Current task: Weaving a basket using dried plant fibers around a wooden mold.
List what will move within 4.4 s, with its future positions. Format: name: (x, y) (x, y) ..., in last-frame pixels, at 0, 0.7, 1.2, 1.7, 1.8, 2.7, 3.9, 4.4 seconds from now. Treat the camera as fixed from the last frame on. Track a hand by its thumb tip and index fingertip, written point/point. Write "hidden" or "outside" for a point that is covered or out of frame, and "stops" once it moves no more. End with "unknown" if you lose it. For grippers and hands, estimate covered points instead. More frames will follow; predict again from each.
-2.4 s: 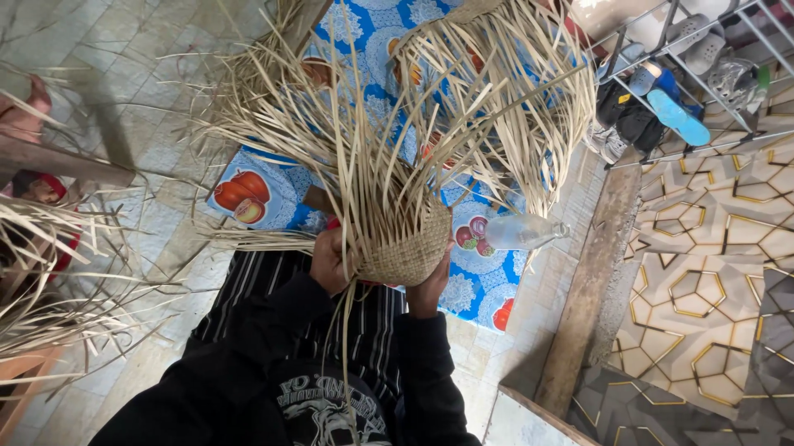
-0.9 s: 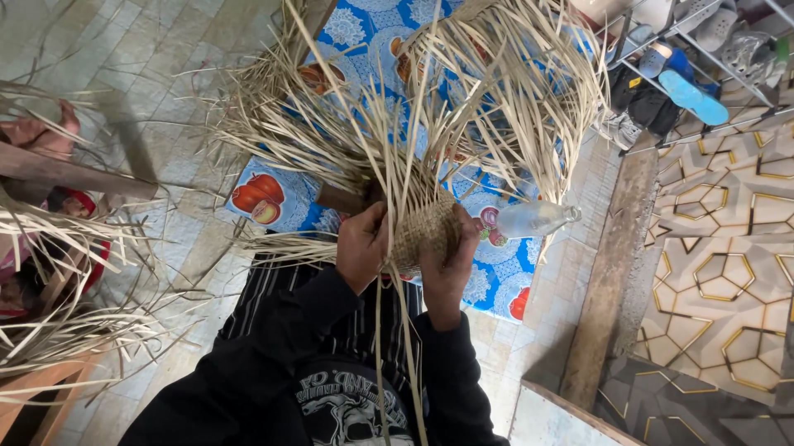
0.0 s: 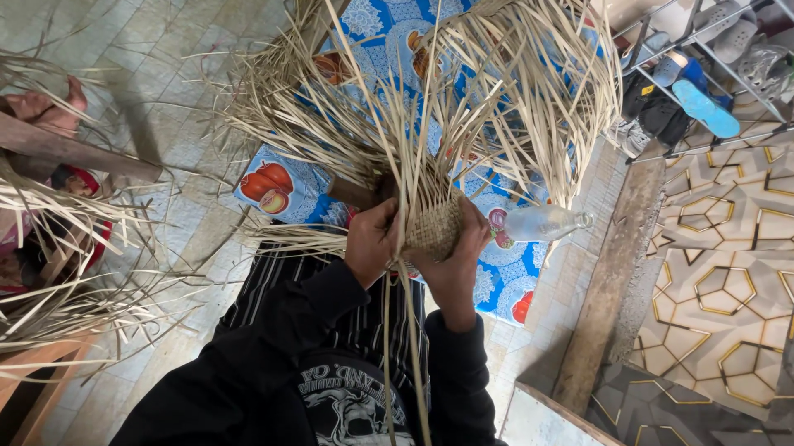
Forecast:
partly woven basket: (427, 223) (427, 227) (426, 227) (413, 222) (409, 225) (424, 225) (426, 228) (414, 227)
left hand: (405, 202)/(410, 221) (397, 209)/(404, 213) (400, 207)/(407, 225) (402, 204)/(412, 206) (397, 203)/(407, 204) (390, 209)/(405, 224) (396, 199)/(406, 196) (393, 198)/(405, 195)
right hand: (405, 245)/(464, 199) (441, 230)/(460, 208) (434, 239)/(466, 206) (385, 225)/(437, 178) (382, 204)/(438, 140) (462, 230)/(476, 200) (414, 256)/(454, 212) (436, 213)/(475, 163)

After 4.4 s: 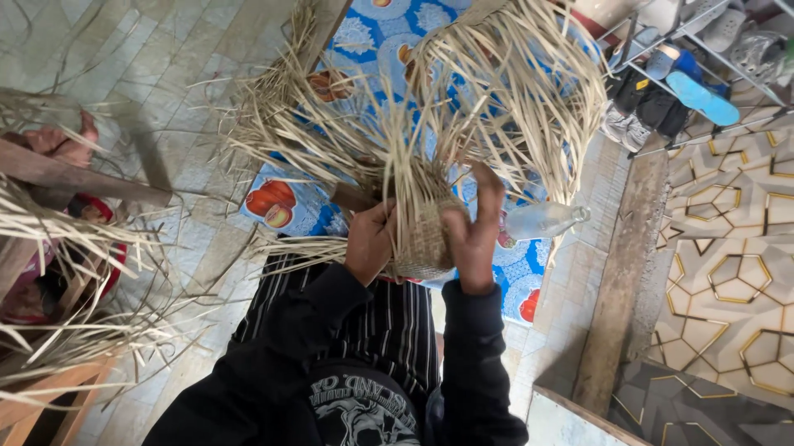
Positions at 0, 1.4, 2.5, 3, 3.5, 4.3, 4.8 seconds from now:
partly woven basket: (419, 230) (436, 219) (434, 223) stops
clear glass bottle: (542, 221) (542, 221) (522, 239) (524, 188) (520, 184) (500, 176) (512, 206)
left hand: (397, 203)/(409, 201) (404, 198)/(410, 183) (408, 197)/(417, 185) (405, 195)/(412, 181) (407, 196)/(414, 181) (407, 201)/(415, 184) (406, 202)/(415, 190)
right hand: (439, 214)/(473, 164) (512, 229)/(549, 244) (493, 238)/(563, 233) (502, 179)/(563, 168) (506, 176)/(552, 161) (487, 173)/(542, 160) (484, 211)/(552, 193)

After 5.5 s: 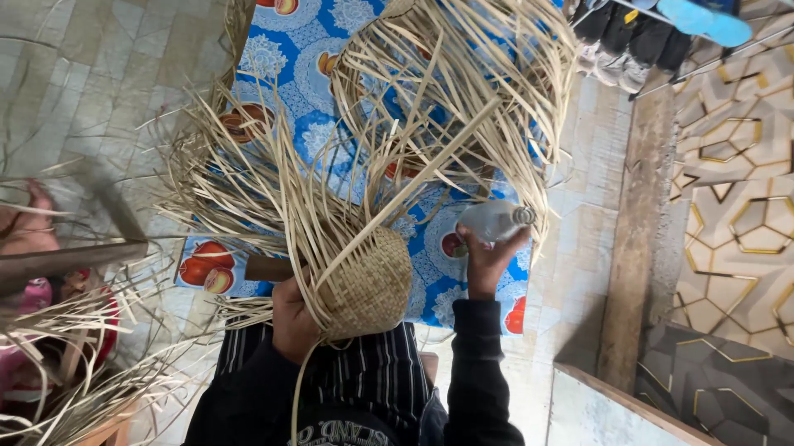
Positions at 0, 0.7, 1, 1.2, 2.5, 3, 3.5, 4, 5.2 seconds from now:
right hand: (465, 227)/(524, 223) (392, 232)/(379, 229) (376, 223)/(369, 219) (369, 216)/(357, 213) (374, 219)/(385, 222) (364, 220)/(371, 221) (355, 210)/(354, 211) (396, 256)/(375, 237) (368, 230)/(373, 224)

